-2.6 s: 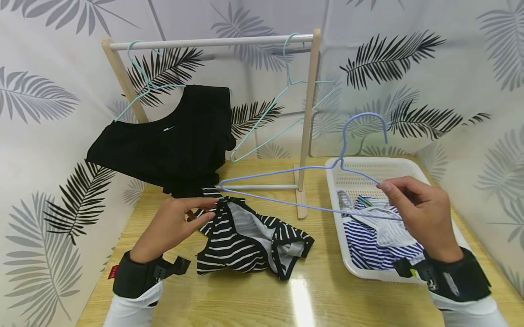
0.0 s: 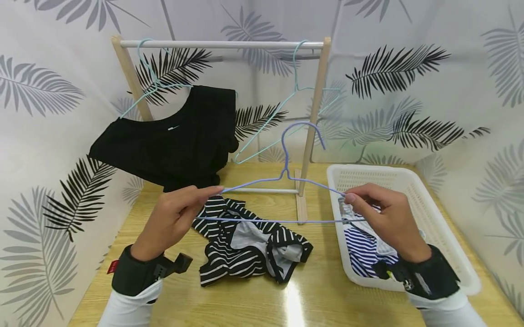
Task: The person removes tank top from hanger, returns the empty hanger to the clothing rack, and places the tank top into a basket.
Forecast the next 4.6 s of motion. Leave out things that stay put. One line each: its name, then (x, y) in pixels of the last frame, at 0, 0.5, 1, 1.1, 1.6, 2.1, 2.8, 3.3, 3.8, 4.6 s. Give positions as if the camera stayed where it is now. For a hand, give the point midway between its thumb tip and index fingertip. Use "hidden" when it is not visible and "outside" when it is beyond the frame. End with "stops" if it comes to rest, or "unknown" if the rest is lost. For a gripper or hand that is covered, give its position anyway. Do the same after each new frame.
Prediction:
lavender-blue wire hanger: (286, 198) (262, 183) (233, 149) (228, 144) (201, 125) (185, 112) (207, 116) (218, 111) (234, 100) (245, 101)
left hand: (217, 192) (197, 180) (170, 163) (164, 160) (141, 147) (132, 139) (156, 135) (169, 128) (185, 113) (201, 113)
right hand: (342, 195) (359, 189) (355, 186) (351, 185) (327, 173) (315, 141) (309, 123) stops

